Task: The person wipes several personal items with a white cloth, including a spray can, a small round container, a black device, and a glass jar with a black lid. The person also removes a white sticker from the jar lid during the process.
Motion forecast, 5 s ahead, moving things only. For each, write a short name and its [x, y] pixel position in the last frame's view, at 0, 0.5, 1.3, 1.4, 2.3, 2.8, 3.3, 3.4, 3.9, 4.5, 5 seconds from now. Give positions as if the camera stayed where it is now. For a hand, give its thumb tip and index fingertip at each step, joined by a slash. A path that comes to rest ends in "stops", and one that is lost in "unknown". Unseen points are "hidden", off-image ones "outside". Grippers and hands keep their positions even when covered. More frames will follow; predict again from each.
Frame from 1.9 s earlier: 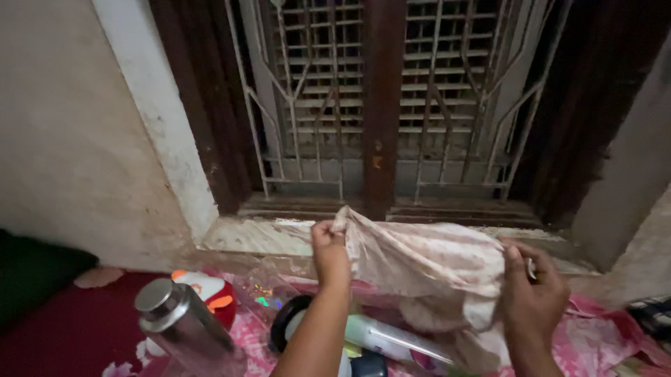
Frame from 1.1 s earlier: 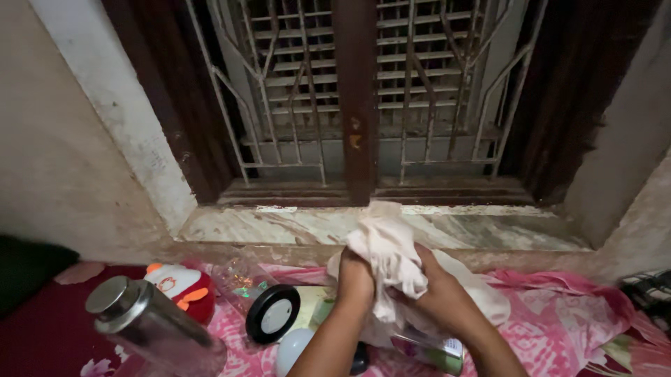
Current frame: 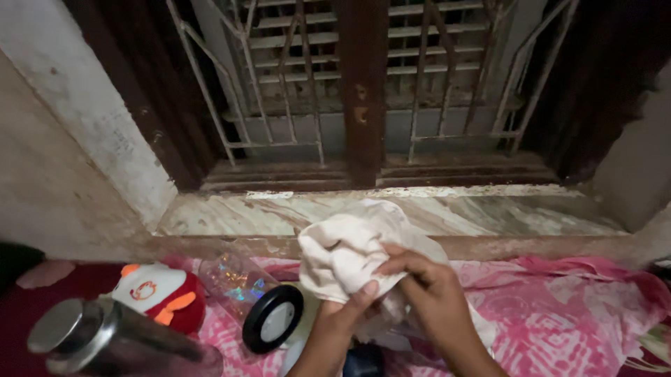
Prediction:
white cloth: [356, 254] [368, 263] [374, 258] [378, 258] [410, 252] [435, 238] [417, 289] [420, 286] [386, 367] outside [352, 332]
green and white spray can: [464, 361] [464, 361] [464, 361] [464, 361] [407, 331] [360, 286] [349, 293] [338, 302] outside [268, 292] outside
left hand: [368, 289]/[365, 259] [342, 276]/[370, 262] [380, 282]/[347, 231] [396, 291]/[361, 235] [353, 336]/[355, 303] [343, 260]/[332, 249] [377, 302]/[350, 276] [353, 294]/[340, 280] [286, 339]/[318, 316] [266, 341]/[311, 333] [308, 323]/[343, 313]
right hand: [397, 278]/[379, 270] [383, 288]/[413, 233] [365, 308]/[373, 235] [370, 295]/[392, 241] [422, 274]/[433, 222] [442, 264]/[455, 217] [418, 305]/[429, 269] [422, 307]/[438, 268] outside/[421, 351] outside [357, 374]/[370, 317]

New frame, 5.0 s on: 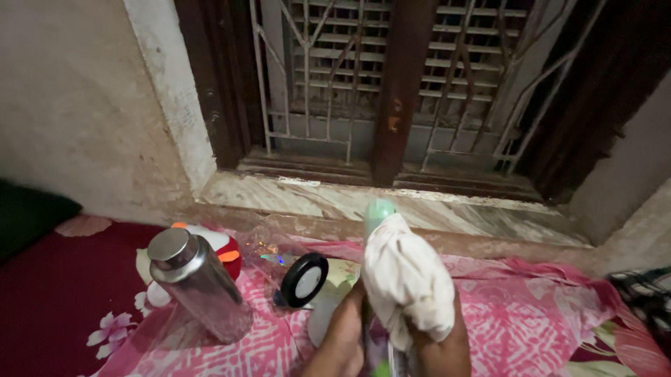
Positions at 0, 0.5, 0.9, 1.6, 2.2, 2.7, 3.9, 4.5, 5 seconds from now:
white cloth: [407, 278] [427, 268] [426, 262] [359, 291] [405, 284] [373, 293] [389, 271] [371, 279] [443, 279]
green and white spray can: [380, 314] [370, 301] [384, 321] [353, 223] [353, 278] [328, 257] [332, 243] [318, 239] [334, 251]
left hand: [362, 275]/[385, 275] [369, 278]/[369, 277] [376, 287]/[393, 304] [329, 269]/[349, 272] [337, 260]/[357, 264] [327, 255]/[355, 261] [349, 264]/[336, 243] [329, 258]/[341, 244] [327, 254]/[334, 240]
right hand: [407, 310]/[424, 266] [427, 286]/[446, 253] [431, 290]/[443, 261] [380, 300]/[389, 268] [408, 292]/[422, 263] [382, 305]/[393, 277] [390, 301]/[408, 269] [389, 316]/[398, 279] [443, 284]/[451, 266]

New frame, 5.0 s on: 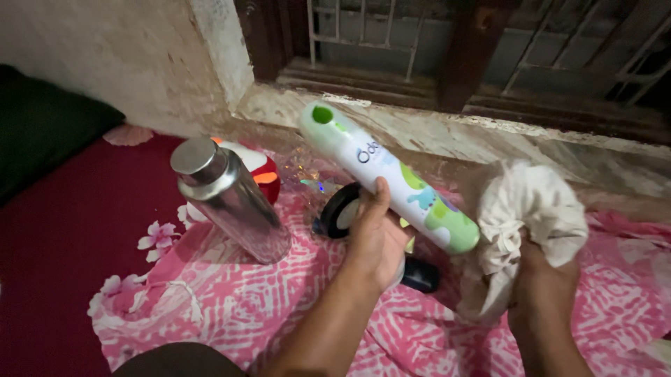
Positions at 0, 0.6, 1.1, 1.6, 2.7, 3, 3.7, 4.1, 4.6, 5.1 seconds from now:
white cloth: [521, 225] [486, 226] [488, 234] [507, 225] [483, 208] [544, 195] [588, 208] [599, 224] [568, 210] [519, 219]
green and white spray can: [390, 178] [375, 182] [378, 184] [375, 191] [428, 214] [461, 227] [463, 241] [474, 245] [463, 227] [417, 187]
left hand: [380, 182]/[388, 165] [363, 186]/[378, 174] [366, 186]/[381, 173] [349, 186]/[390, 176] [417, 197]/[420, 182] [437, 209]/[455, 211] [470, 282]/[462, 225] [472, 292]/[471, 229] [465, 260]/[464, 225] [405, 183]/[419, 180]
right hand: [522, 230]/[535, 210] [485, 244]/[498, 223] [493, 236]/[495, 209] [501, 244]/[524, 214] [483, 252]/[509, 217] [528, 227]/[544, 215] [608, 232]/[619, 208] [610, 224]/[605, 201] [578, 232]/[583, 204] [527, 236]/[543, 215]

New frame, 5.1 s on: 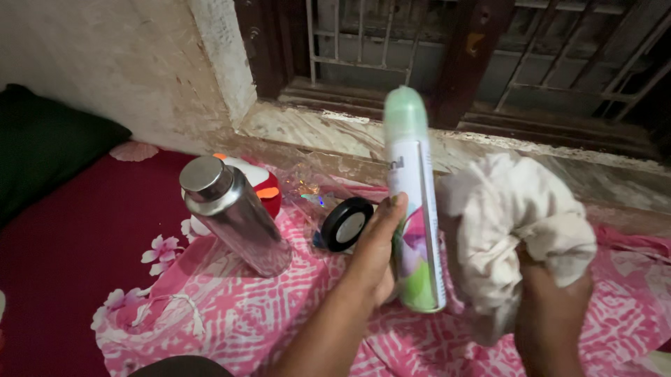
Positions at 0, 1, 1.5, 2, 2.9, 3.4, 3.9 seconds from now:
white cloth: [514, 230] [576, 212] [450, 239] [465, 231] [472, 229] [455, 285] [460, 244]
green and white spray can: [414, 201] [469, 260] [396, 196] [375, 191] [362, 195] [395, 199] [414, 207]
left hand: [402, 197]/[417, 194] [470, 252]/[454, 237] [383, 195]/[402, 195] [390, 208]/[378, 184] [388, 205]/[363, 188] [384, 196]/[386, 186] [402, 206]/[418, 199]
right hand: [522, 247]/[537, 226] [564, 243]/[600, 228] [471, 275]/[477, 229] [478, 272]/[498, 226] [478, 261]/[503, 225] [471, 260]/[477, 235] [477, 274]/[490, 229]

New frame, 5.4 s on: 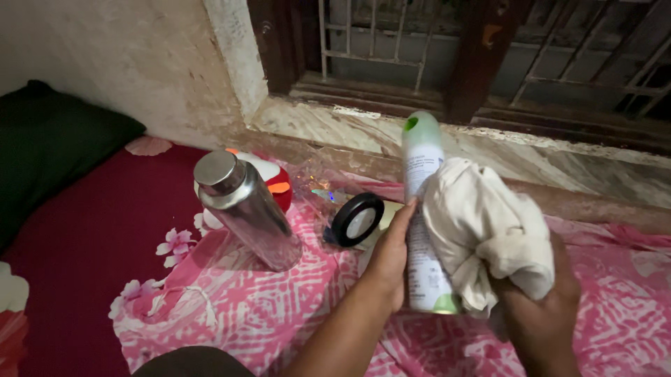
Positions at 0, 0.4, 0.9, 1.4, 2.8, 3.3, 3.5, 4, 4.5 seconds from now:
white cloth: [484, 232] [499, 232] [464, 239] [477, 238] [464, 227] [469, 225] [465, 224] [462, 193] [462, 179]
green and white spray can: [424, 215] [435, 223] [408, 205] [418, 211] [408, 210] [414, 216] [414, 218] [411, 184] [422, 160]
left hand: [410, 202]/[442, 207] [419, 212]/[448, 225] [398, 204]/[423, 197] [425, 225]/[427, 204] [420, 224]/[420, 205] [423, 225]/[424, 210] [424, 226]/[426, 208] [428, 202]/[422, 180] [437, 205]/[417, 163]
right hand: [494, 266]/[522, 224] [506, 255]/[529, 221] [476, 277]/[496, 232] [485, 267]/[503, 228] [472, 277]/[496, 223] [482, 280]/[499, 219] [488, 277]/[499, 217] [468, 242]/[489, 189] [462, 226]/[483, 176]

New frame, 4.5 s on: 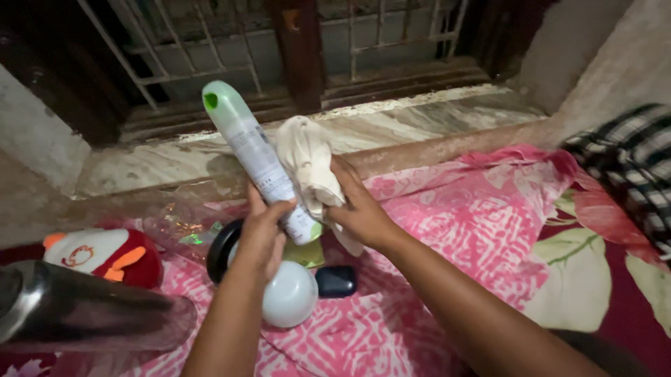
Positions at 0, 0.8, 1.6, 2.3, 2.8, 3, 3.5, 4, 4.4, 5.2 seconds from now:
white cloth: [309, 168] [324, 169] [296, 175] [291, 182] [295, 177] [310, 174] [328, 132] [442, 107] [467, 103] [360, 170]
green and white spray can: [262, 164] [267, 150] [251, 181] [249, 185] [254, 183] [260, 177] [281, 160] [382, 178] [463, 236] [491, 227]
left hand: [293, 203]/[262, 167] [297, 194]/[273, 169] [262, 187]/[268, 178] [277, 198]/[267, 178] [263, 191]/[266, 178] [260, 188]/[264, 176] [280, 180]/[297, 176] [387, 204]/[362, 192] [476, 230]/[454, 216] [361, 239]/[346, 214]
right hand: [328, 212]/[327, 157] [337, 192]/[338, 150] [310, 204]/[310, 154] [309, 221]/[311, 164] [312, 218]/[317, 162] [326, 200]/[332, 150] [348, 176]/[348, 134] [464, 127]/[475, 73] [492, 113]/[511, 59] [393, 182]/[393, 132]

